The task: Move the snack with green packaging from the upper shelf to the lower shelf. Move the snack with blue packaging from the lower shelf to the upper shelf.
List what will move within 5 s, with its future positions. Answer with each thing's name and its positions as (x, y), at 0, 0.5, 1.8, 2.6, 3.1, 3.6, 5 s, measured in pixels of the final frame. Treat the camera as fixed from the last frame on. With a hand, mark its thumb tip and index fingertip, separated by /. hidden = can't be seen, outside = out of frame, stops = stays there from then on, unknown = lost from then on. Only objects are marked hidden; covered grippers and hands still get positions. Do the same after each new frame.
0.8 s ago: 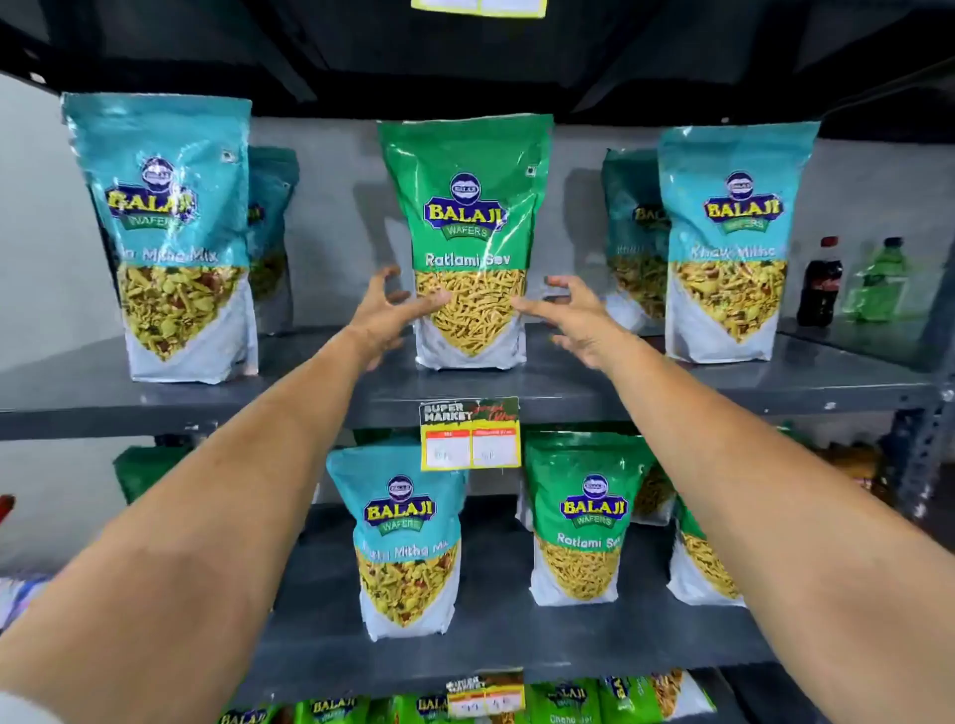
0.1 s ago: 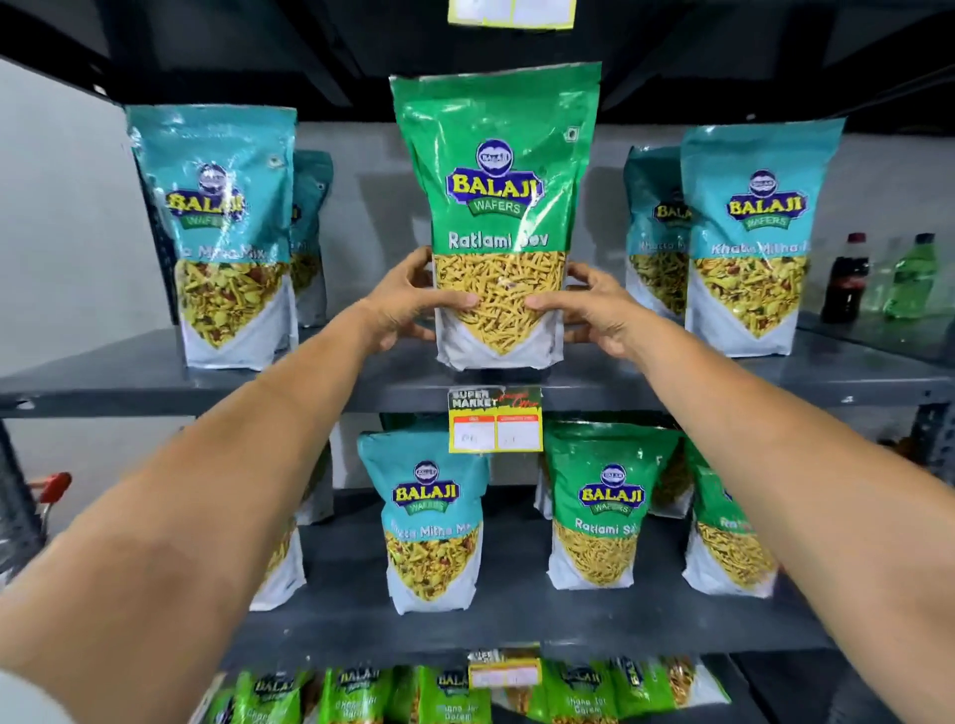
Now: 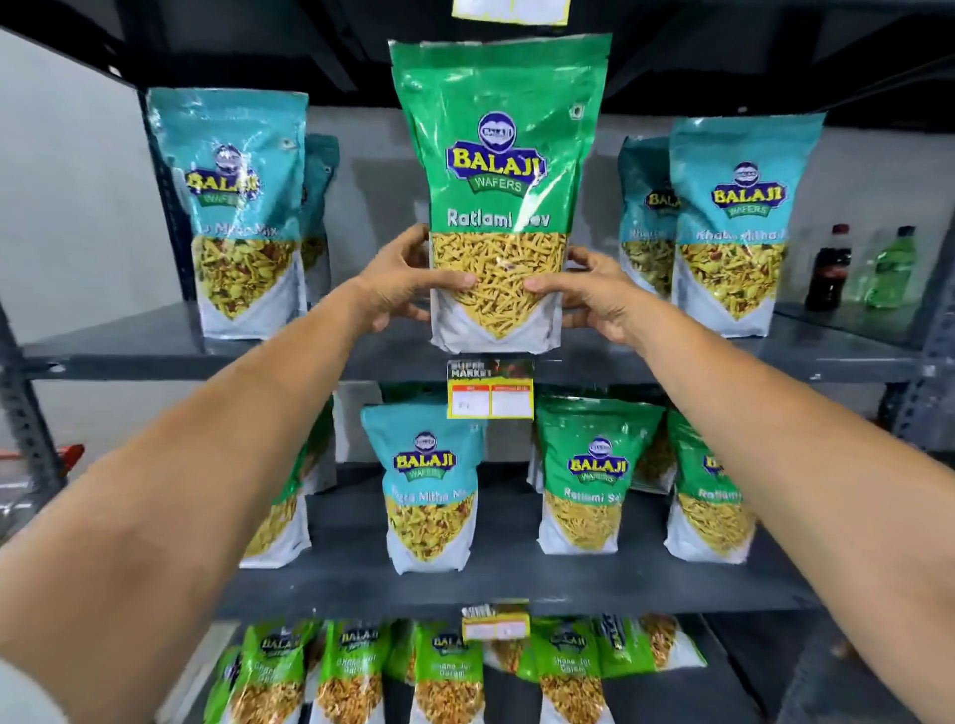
green Balaji Ratlami Sev pouch: (498, 199) (415, 361) (318, 499) stops
blue Balaji Khatta Mitha pouch: (428, 485) (428, 485) (428, 485) (455, 494) (448, 536) (487, 313) (492, 237)
left hand: (473, 285)/(462, 238) (390, 508)/(365, 412) (426, 573)/(400, 555) (449, 568)/(418, 526) (439, 677)/(389, 573) (486, 451)/(405, 368) (456, 274)/(413, 256)
right hand: (526, 286)/(546, 256) (467, 492)/(489, 425) (470, 545)/(488, 527) (479, 568)/(490, 531) (495, 652)/(517, 576) (551, 443)/(573, 400) (555, 273)/(582, 252)

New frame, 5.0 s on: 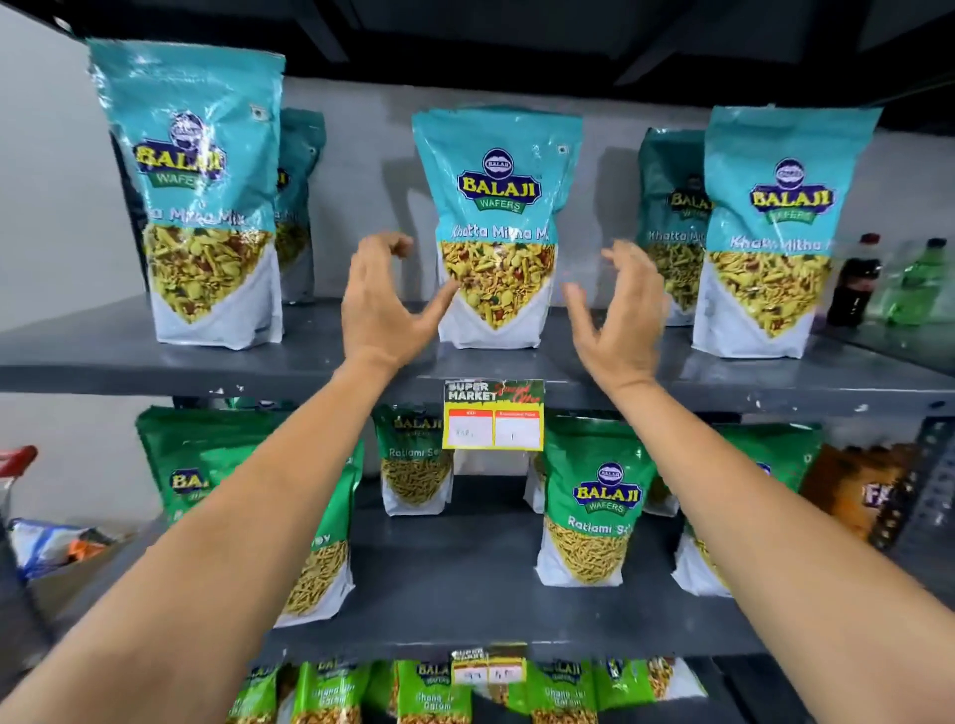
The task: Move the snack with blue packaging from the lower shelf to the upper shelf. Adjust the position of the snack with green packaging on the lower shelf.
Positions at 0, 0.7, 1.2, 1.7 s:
green Balaji Ratlami Sev pouch: (306, 537) (306, 537) (306, 537) (326, 496)
left hand: (457, 278)/(407, 255) (311, 626)/(245, 587) (281, 591)/(232, 559) (335, 555)/(300, 531)
right hand: (575, 282)/(606, 257) (452, 687)/(486, 602) (321, 594)/(369, 525) (356, 559)/(373, 516)

